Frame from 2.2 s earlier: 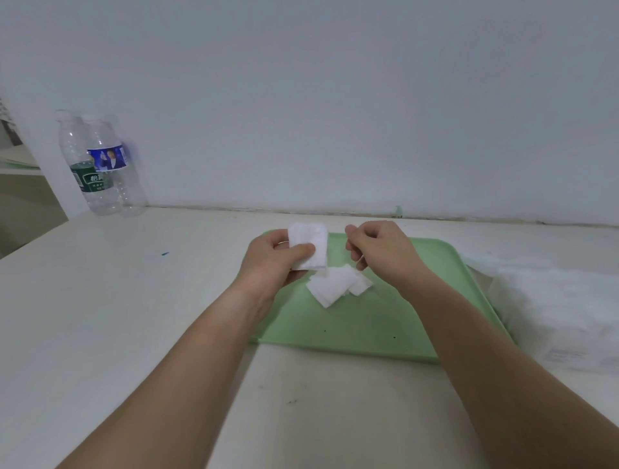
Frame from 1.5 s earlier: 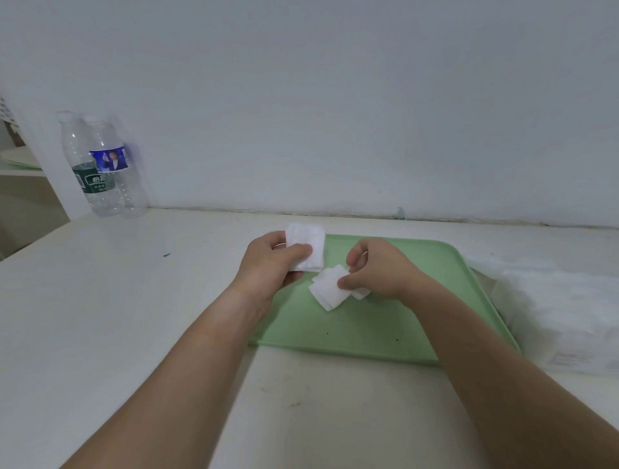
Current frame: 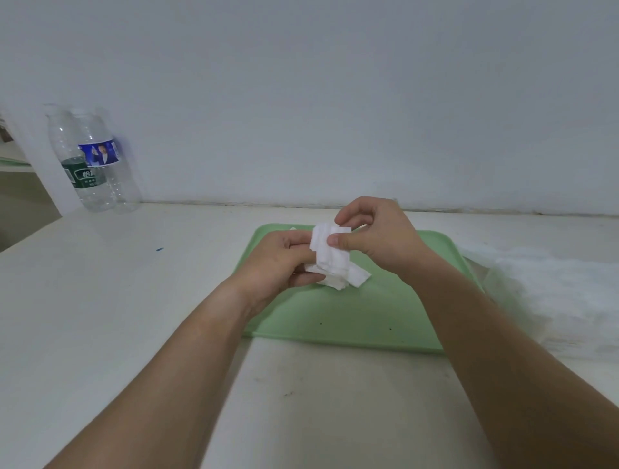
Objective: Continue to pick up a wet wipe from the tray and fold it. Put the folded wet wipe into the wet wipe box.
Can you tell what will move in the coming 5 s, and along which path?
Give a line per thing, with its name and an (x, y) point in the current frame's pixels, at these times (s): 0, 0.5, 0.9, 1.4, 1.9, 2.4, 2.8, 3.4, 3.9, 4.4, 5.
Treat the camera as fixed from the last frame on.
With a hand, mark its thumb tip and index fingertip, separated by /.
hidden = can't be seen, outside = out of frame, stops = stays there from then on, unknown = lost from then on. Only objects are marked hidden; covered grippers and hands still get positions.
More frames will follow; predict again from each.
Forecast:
stack of white wet wipes: (326, 251) (302, 241) (301, 241) (303, 244) (317, 245) (341, 236) (488, 276) outside outside outside outside
white wet wipe: (358, 276) (358, 276) (352, 271) (323, 229) (319, 237) (349, 233) hidden hidden hidden hidden hidden
left hand: (320, 257)/(335, 246) (307, 240)/(304, 232) (307, 240)/(303, 233) (312, 235)/(315, 236) (308, 233)/(323, 233) (338, 234)/(350, 227) (476, 277)/(466, 265) outside/(595, 244) outside/(616, 274) outside outside/(615, 268)
right hand: (328, 240)/(338, 224) (347, 241)/(348, 249) (347, 280)/(361, 277) (327, 231)/(324, 226) (319, 235)/(329, 236) (336, 224)/(335, 220) (492, 275)/(474, 265) outside outside outside outside

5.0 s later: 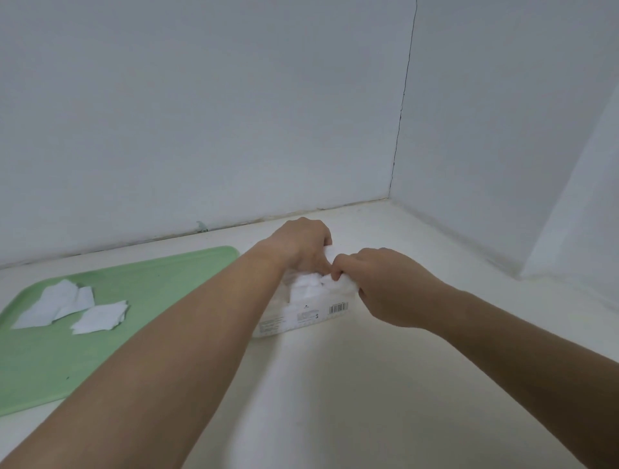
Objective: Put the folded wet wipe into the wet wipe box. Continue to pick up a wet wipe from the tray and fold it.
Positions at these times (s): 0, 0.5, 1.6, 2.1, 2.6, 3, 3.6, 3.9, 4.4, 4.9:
small stack of white wet wipes: (100, 317) (100, 317) (100, 317) (100, 317) (93, 319) (25, 313) outside outside outside (5, 313)
white wet wipe: hidden hidden hidden hidden hidden hidden hidden hidden (56, 287) (85, 318)
white wet wipe: (51, 305) (51, 305) (51, 305) (51, 305) (51, 305) (51, 305) (51, 305) (48, 306) (20, 311) (39, 346)
left hand: (333, 275)/(328, 248) (321, 272)/(323, 260) (189, 270)/(195, 273) (44, 309)/(62, 305) (13, 296)/(19, 293) (7, 284)/(37, 293) outside outside outside (15, 304)/(25, 302)
right hand: (365, 281)/(332, 275) (342, 279)/(331, 267) (243, 257)/(222, 268) (112, 305)/(114, 299) (90, 333)/(107, 304) (43, 309)/(43, 307) (48, 299)/(57, 294) (66, 288)/(84, 277) (63, 279)/(60, 275) (86, 310)/(80, 307)

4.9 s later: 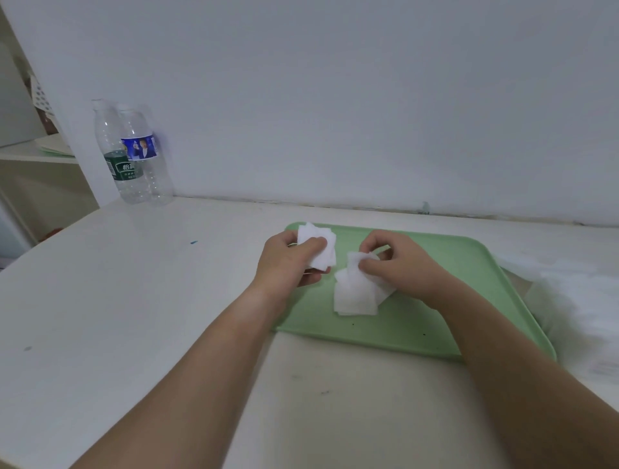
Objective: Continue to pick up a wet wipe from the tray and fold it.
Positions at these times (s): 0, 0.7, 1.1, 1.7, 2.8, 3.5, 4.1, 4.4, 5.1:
small stack of white wet wipes: (317, 246) (326, 245) (337, 245) (322, 243) (333, 246) (359, 257) (323, 246) (324, 247) (342, 259)
white wet wipe: (362, 272) (355, 244) (348, 242) hidden hidden hidden hidden hidden hidden
white wet wipe: (354, 303) (354, 303) (354, 303) (354, 303) (360, 254) (361, 258) hidden hidden hidden
white wet wipe: hidden (383, 286) (383, 286) (383, 286) (383, 286) (383, 286) (383, 286) (380, 287) (359, 256)
left hand: (322, 240)/(323, 240) (342, 241)/(337, 238) (336, 245)/(351, 237) (324, 254)/(327, 238) (339, 259)/(343, 246) (356, 276)/(370, 252) (322, 242)/(328, 240) (322, 244)/(329, 243) (334, 253)/(350, 252)
right hand: (364, 264)/(361, 260) (352, 244)/(361, 231) (346, 240)/(361, 237) (347, 229)/(364, 249) (364, 255)/(352, 250) (363, 257)/(366, 230) (379, 265)/(362, 256) (380, 285)/(377, 273) (355, 248)/(355, 230)

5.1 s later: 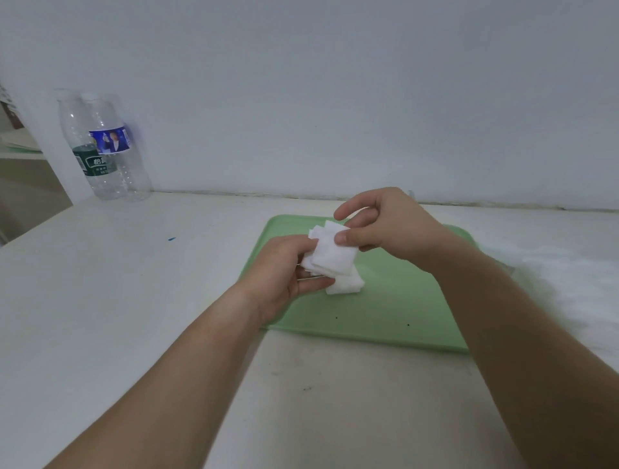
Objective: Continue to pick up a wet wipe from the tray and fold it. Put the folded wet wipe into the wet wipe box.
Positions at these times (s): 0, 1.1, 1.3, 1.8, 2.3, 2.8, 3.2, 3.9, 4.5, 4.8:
small stack of white wet wipes: (324, 251) (427, 219) (576, 207) outside outside outside outside outside outside outside
left hand: (316, 245)/(333, 244) (399, 236)/(391, 223) (490, 259)/(481, 245) outside outside outside outside outside outside outside
right hand: (336, 240)/(337, 221) (429, 217)/(432, 215) (580, 203)/(577, 198) outside outside outside outside outside outside outside

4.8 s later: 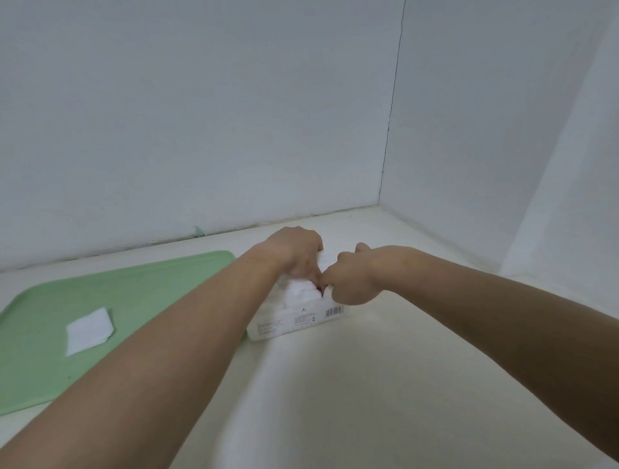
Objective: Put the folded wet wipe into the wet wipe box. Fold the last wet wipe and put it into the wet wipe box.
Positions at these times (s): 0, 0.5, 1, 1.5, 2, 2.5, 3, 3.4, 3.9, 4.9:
white wet wipe: (89, 332) (89, 332) (89, 332) (89, 332) (91, 330) (101, 318) (232, 247) (327, 244) (325, 256) (299, 300)
left hand: (326, 291)/(316, 254) (327, 287)/(319, 249) (286, 258)/(280, 240) (67, 317)/(95, 304) (87, 343)/(93, 302) (101, 321)/(95, 280) (223, 273)/(212, 263) (315, 303)/(288, 254) (306, 311)/(295, 269) (290, 288)/(291, 269)
right hand: (342, 282)/(331, 293) (340, 284)/(332, 284) (328, 253)/(313, 264) (139, 302)/(124, 312) (99, 335)/(112, 319) (95, 306)/(92, 306) (238, 240)/(228, 238) (328, 239)/(321, 237) (327, 250)/(320, 248) (310, 295)/(290, 298)

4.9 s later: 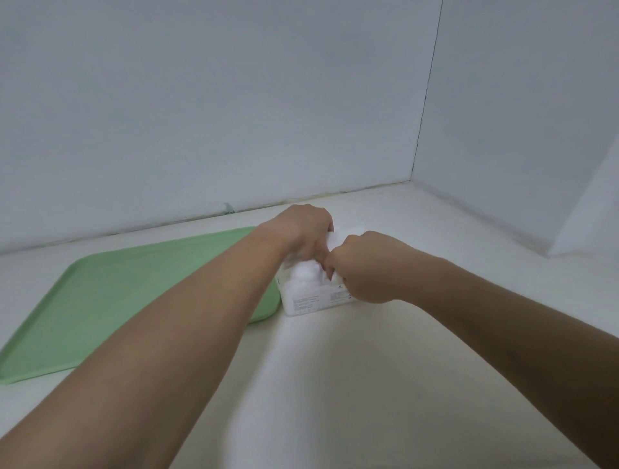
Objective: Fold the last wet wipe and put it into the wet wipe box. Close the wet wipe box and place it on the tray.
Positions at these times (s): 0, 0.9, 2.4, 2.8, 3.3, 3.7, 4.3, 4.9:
plastic wet wipe box with hinged lid: (323, 281) (323, 281) (157, 277) (163, 277) (151, 279) (143, 283) (142, 285) (135, 284)
left hand: (324, 262)/(324, 244) (315, 236)/(310, 216) (104, 272)/(109, 272) (114, 264)/(122, 266) (85, 261)/(101, 258) (112, 303)/(87, 274) (98, 294)/(79, 284) (78, 280)/(83, 276)
right hand: (346, 269)/(326, 272) (347, 252)/(347, 246) (218, 248)/(209, 254) (217, 246)/(211, 249) (218, 241)/(209, 233) (204, 284)/(214, 246) (205, 269)/(210, 271) (212, 242)/(208, 269)

